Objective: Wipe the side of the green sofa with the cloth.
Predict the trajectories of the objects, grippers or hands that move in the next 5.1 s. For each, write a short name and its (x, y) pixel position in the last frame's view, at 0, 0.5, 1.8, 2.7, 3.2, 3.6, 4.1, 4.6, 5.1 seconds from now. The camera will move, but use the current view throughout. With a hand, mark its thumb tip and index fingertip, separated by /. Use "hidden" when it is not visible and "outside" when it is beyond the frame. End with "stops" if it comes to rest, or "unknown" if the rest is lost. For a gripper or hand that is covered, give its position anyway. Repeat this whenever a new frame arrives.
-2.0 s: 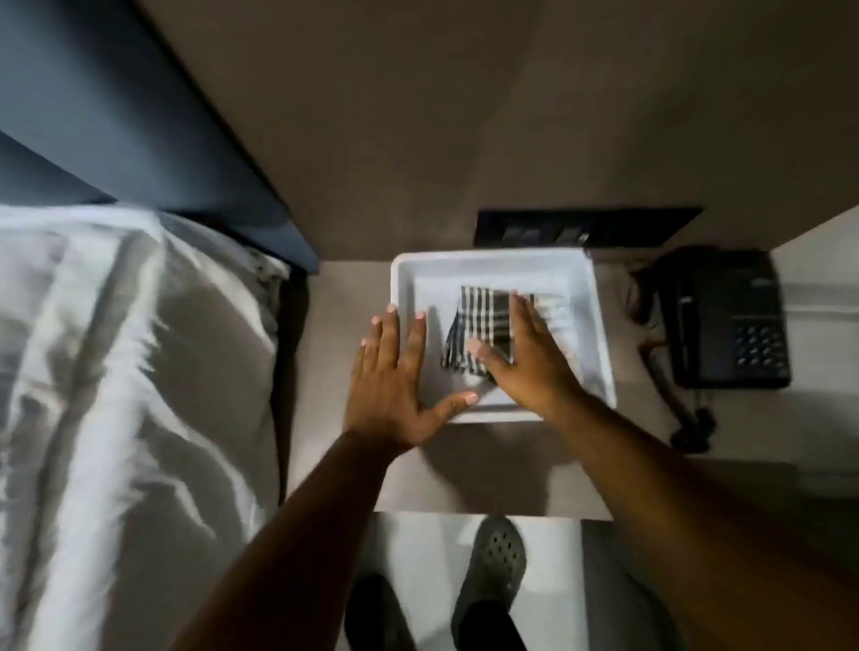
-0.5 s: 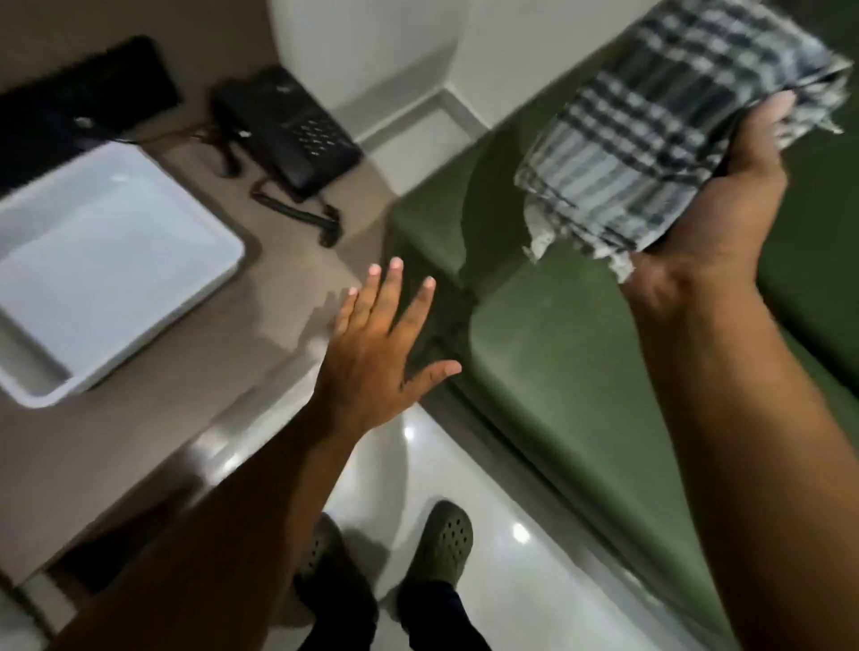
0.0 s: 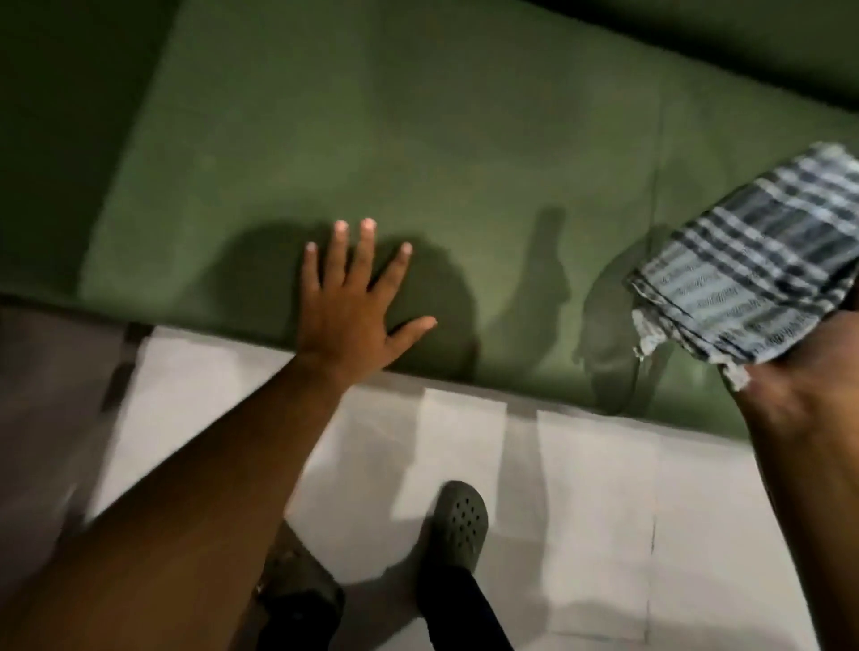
black and white checkered cloth: hidden outside (827, 475) (757, 451) (797, 459) (783, 456) (788, 460) (773, 461) (816, 458)
left hand: (421, 321)/(397, 255) (587, 401)/(619, 342) outside outside outside outside outside outside outside

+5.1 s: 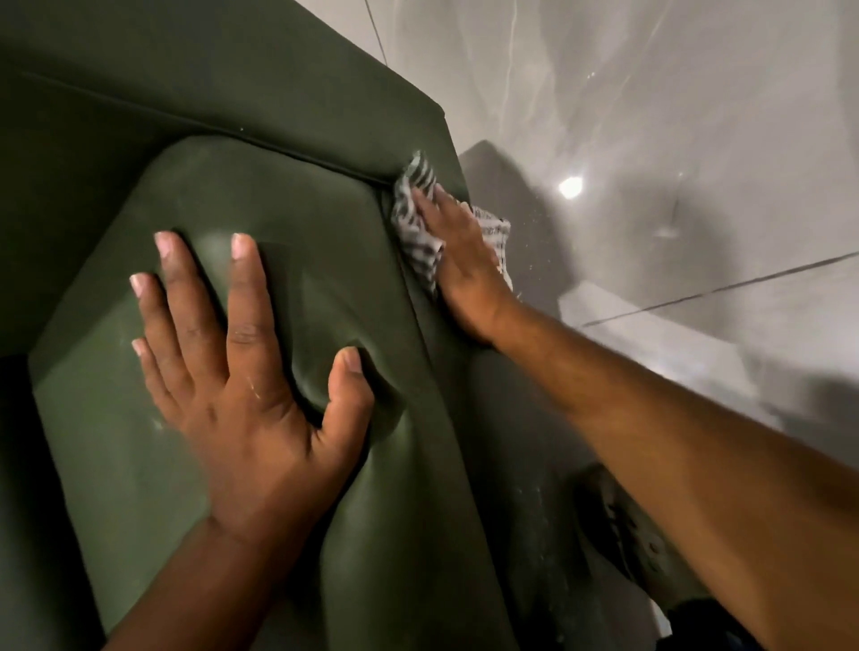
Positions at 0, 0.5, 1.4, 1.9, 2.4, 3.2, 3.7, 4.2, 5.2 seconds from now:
black and white checkered cloth: (440, 228) (523, 397) (580, 556) (531, 516) (579, 598) (550, 499) outside outside outside
left hand: (344, 341)/(230, 243) (333, 343)/(201, 245) (426, 586)/(287, 478) outside/(310, 612) outside/(284, 600) outside outside outside outside
right hand: (441, 232)/(421, 195) (519, 386)/(515, 366) (580, 580)/(570, 531) (514, 546)/(508, 480) (570, 628)/(563, 557) (554, 532)/(549, 477) outside outside outside

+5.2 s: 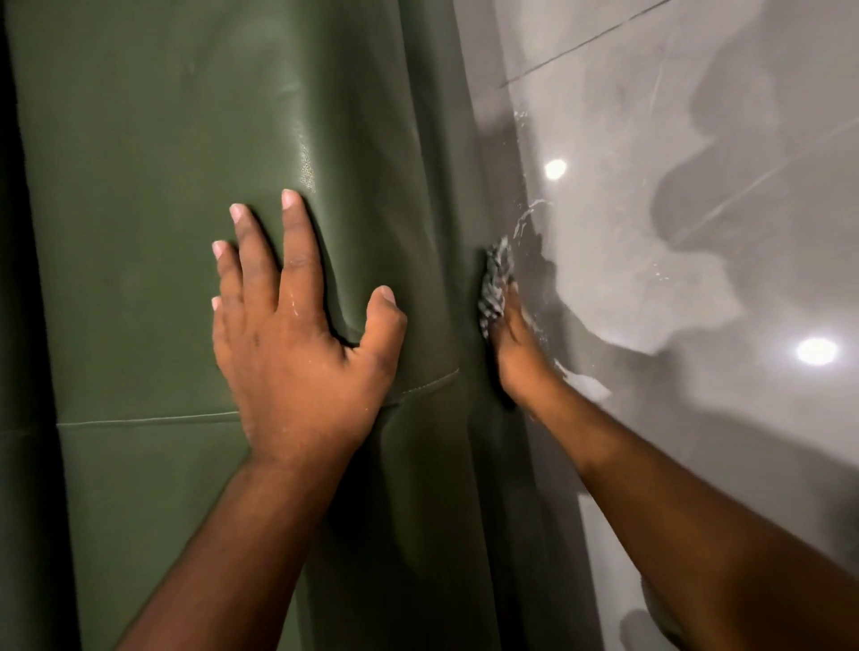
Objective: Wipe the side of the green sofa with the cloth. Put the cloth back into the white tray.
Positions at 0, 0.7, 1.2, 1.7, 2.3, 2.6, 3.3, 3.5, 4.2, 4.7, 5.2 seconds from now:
black and white checkered cloth: (497, 289) (473, 211) (454, 125) (440, 66) outside outside (492, 284) (508, 402) outside hidden hidden
left hand: (382, 289)/(281, 193) (393, 205)/(286, 62) outside (370, 27)/outside (372, 47)/outside (371, 46)/outside (401, 362)/(305, 264) (421, 496)/(337, 406) outside unknown
right hand: (494, 318)/(501, 277) (456, 240)/(465, 180) (430, 170)/(427, 100) (420, 112)/(426, 60) (407, 8)/outside (421, 14)/outside (465, 307)/(490, 269) (483, 429)/(500, 385) unknown

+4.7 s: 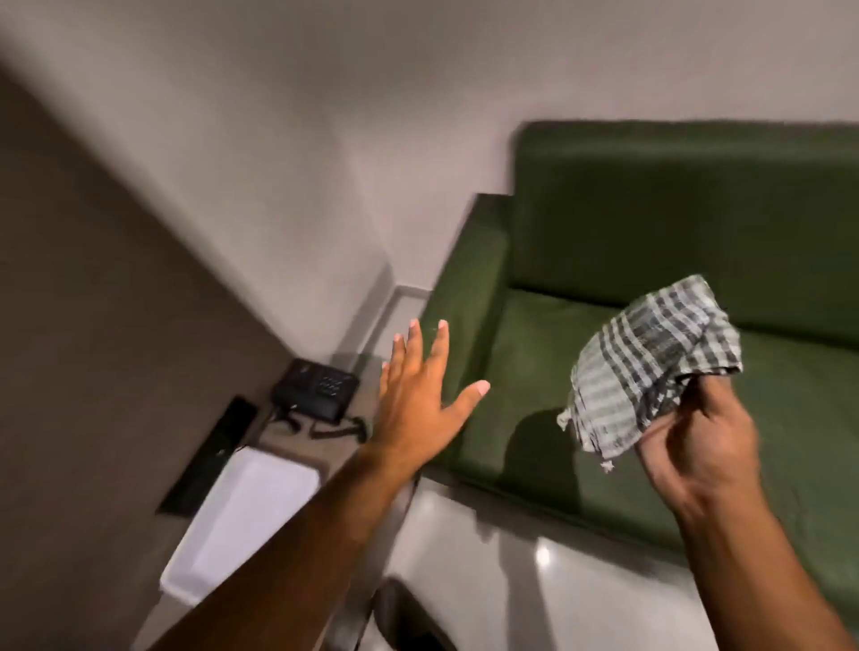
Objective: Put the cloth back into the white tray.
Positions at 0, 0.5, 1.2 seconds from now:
black and white checkered cloth: (650, 365) (204, 409) (241, 508)
left hand: (487, 382)/(440, 318) (180, 501)/(154, 490) (247, 556)/(216, 568)
right hand: (684, 344)/(663, 322) (204, 398)/(210, 388) (242, 524)/(239, 522)

